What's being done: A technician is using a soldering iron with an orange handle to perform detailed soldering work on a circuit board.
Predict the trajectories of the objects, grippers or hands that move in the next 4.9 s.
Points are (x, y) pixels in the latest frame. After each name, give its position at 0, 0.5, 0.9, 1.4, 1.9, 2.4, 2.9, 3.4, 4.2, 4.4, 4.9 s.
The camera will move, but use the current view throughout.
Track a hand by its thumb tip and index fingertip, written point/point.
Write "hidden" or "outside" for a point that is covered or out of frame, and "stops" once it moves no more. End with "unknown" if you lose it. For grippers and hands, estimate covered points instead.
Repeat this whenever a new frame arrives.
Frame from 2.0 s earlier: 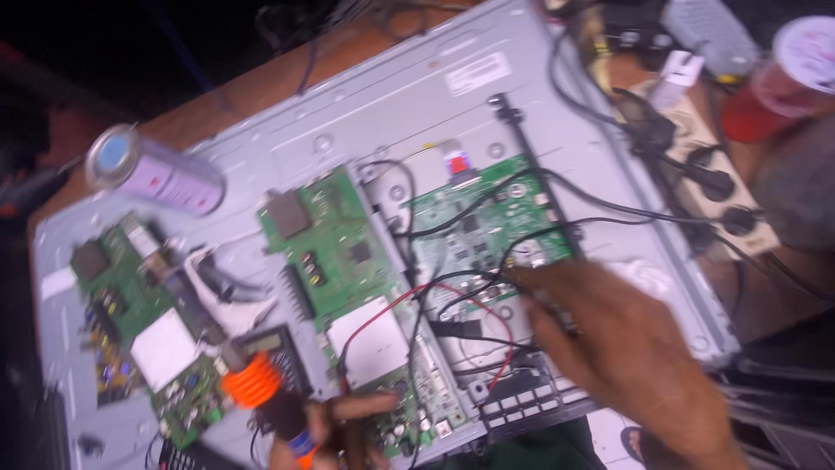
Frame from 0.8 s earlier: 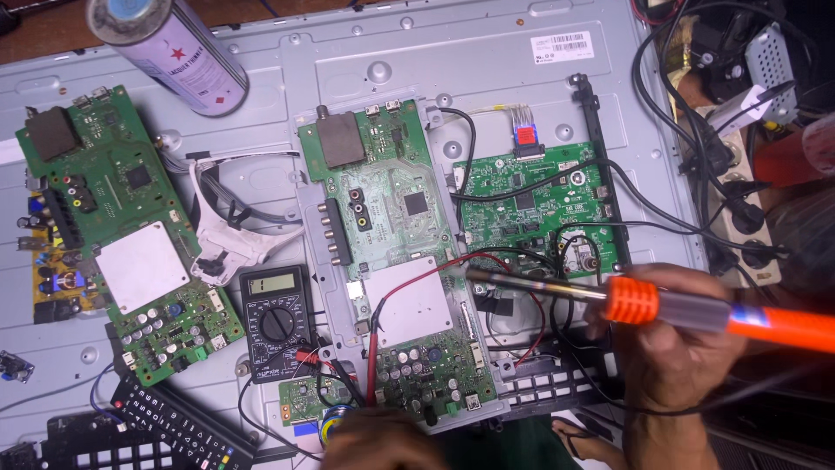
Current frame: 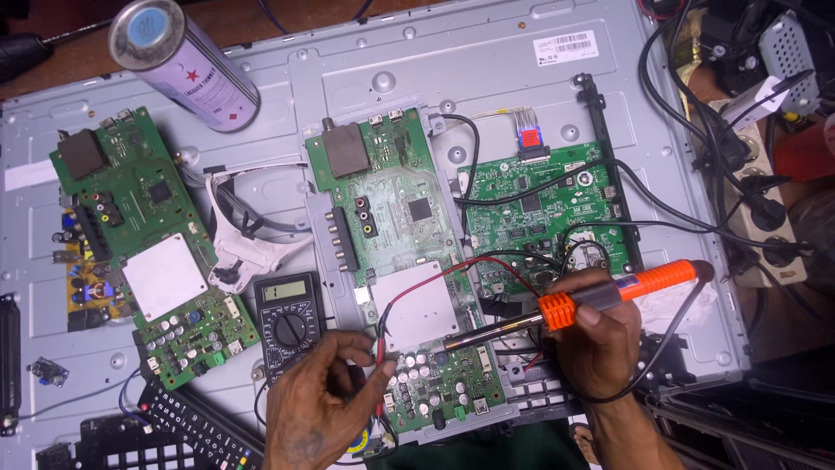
orange-handled soldering iron: (574, 304) (591, 348) (580, 332) (596, 324) (590, 356) (587, 365) (588, 363) (598, 360) (694, 342) (675, 318) (582, 342)
red multimeter probe: (381, 363) (375, 355) (341, 330) (349, 317) (352, 322) (352, 322) (352, 322) (352, 322) (347, 365) (360, 420) (394, 444)
left hand: (387, 365)/(366, 349) (379, 358)/(369, 350) (344, 315)/(329, 315) (351, 308)/(344, 303) (374, 364)/(363, 358) (418, 410)/(414, 395) (414, 389)/(367, 337) (340, 384)/(319, 344) (333, 354)/(332, 345) (363, 424)/(357, 417) (401, 440)/(401, 426)
right hand: (583, 314)/(557, 293) (606, 367)/(585, 338) (592, 350)/(578, 318) (609, 341)/(598, 308) (585, 364)/(575, 342) (582, 375)/(570, 351) (580, 372)/(564, 351) (597, 370)/(579, 347) (721, 372)/(733, 336) (696, 351)/(691, 311) (593, 355)/(577, 323)

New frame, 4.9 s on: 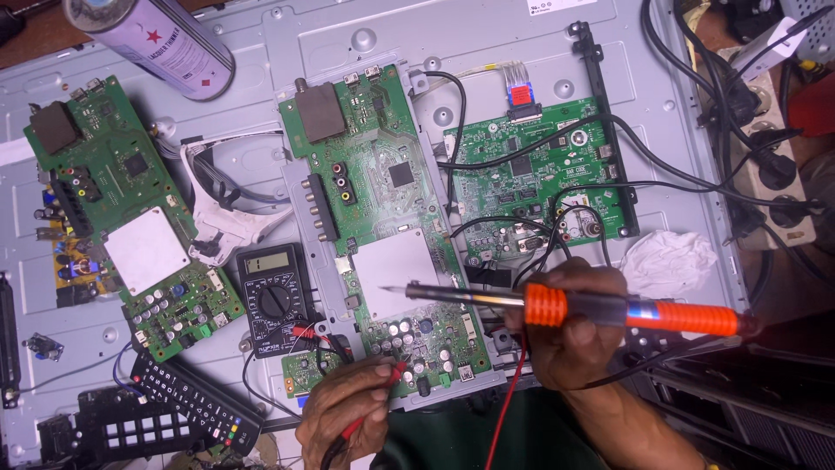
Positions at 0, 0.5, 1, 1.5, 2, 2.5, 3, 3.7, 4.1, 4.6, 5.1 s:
orange-handled soldering iron: (564, 307) (571, 320) (571, 329) (561, 327) (561, 326) (568, 329) (560, 328) stops
red multimeter probe: (365, 411) (378, 418) (394, 406) (392, 400) (392, 398) (397, 397) stops
left hand: (380, 407)/(381, 394) (396, 407)/(394, 396) (405, 400)/(401, 388) (405, 396)/(399, 384) stops
right hand: (574, 320)/(561, 287) (570, 330)/(558, 299) (562, 338)/(547, 315) (552, 335)/(539, 314) (553, 337)/(537, 313) (556, 334)/(540, 311) (546, 336)/(530, 314) (544, 333)/(528, 310) stops

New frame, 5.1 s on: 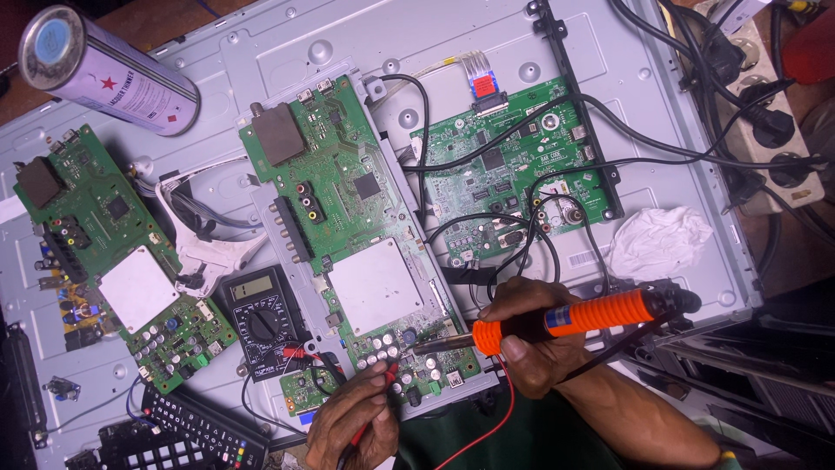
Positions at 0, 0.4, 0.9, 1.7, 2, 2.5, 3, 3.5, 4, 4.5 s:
orange-handled soldering iron: (521, 329) (520, 329) (520, 329) (521, 327) (520, 327) (519, 326) (521, 325) (545, 317) (531, 318) (527, 316)
red multimeter probe: (369, 414) (369, 413) (369, 414) (369, 413) (369, 414) (369, 413) (369, 413) (349, 418) (261, 341) (304, 351)
left hand: (386, 409)/(381, 398) (385, 407)/(381, 399) (387, 406)/(381, 399) (385, 407)/(381, 399) (387, 407)/(381, 399) (386, 408)/(382, 399) (388, 407)/(387, 400) (359, 430)/(355, 418) (260, 355)/(249, 323) (282, 381)/(269, 365)
right hand: (504, 339)/(488, 314) (504, 338)/(487, 313) (507, 338)/(488, 315) (505, 337)/(487, 314) (505, 337)/(486, 314) (506, 336)/(487, 313) (507, 334)/(489, 313) (543, 327)/(525, 299) (537, 327)/(520, 302) (536, 327)/(520, 292)

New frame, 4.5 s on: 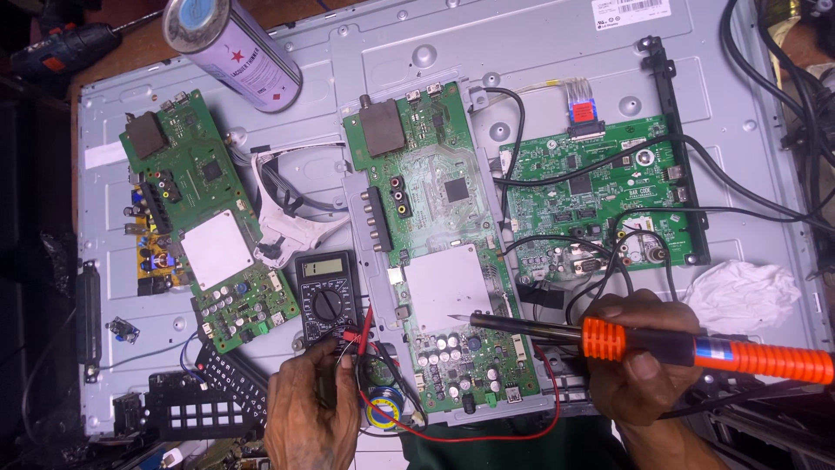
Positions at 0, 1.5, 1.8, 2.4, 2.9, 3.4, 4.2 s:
orange-handled soldering iron: (626, 343) (630, 367) (625, 372) (629, 373) (622, 372) stops
thin solder wire: (342, 350) (450, 368) (457, 366) stops
left hand: (348, 360)/(336, 343) (454, 372)/(445, 372) (457, 370)/(450, 368) stops
right hand: (637, 356)/(619, 318) (619, 375)/(601, 348) (610, 374)/(590, 349) (611, 381)/(590, 349) (605, 380)/(583, 349) (599, 378)/(580, 345) (598, 377)/(579, 344)

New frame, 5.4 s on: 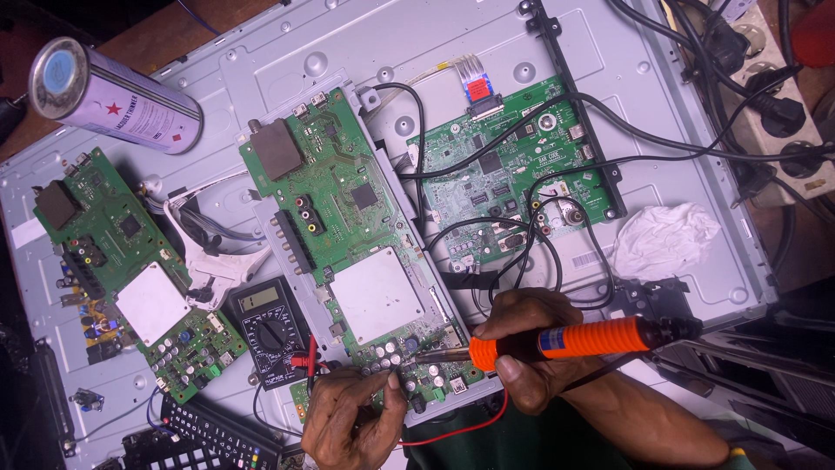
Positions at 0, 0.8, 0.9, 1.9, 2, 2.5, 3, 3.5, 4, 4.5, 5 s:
orange-handled soldering iron: (517, 349) (547, 302) (549, 282) (516, 272) (516, 273) (518, 273) (518, 272) (518, 272) (517, 272) (518, 272) (514, 292)
thin solder wire: (389, 371) (367, 384) (350, 382) (343, 355) (344, 354) (344, 355) (345, 355) (344, 356) (344, 356) (344, 357) (329, 356)
left hand: (389, 373)/(384, 372) (360, 387)/(355, 392) (342, 389)/(339, 397) (338, 366)/(330, 369) (338, 365)/(329, 370) (337, 367)/(329, 371) (340, 364)/(332, 369) (337, 367)/(331, 371) (336, 368)/(330, 372) (336, 369)/(331, 372) (322, 367)/(316, 372)
right hand: (499, 360)/(482, 332) (558, 306)/(535, 285) (566, 282)/(540, 266) (526, 270)/(502, 263) (526, 273)/(502, 265) (527, 273)/(503, 265) (528, 272)/(504, 262) (530, 271)/(506, 263) (527, 271)/(504, 263) (525, 271)/(505, 263) (519, 298)/(510, 271)

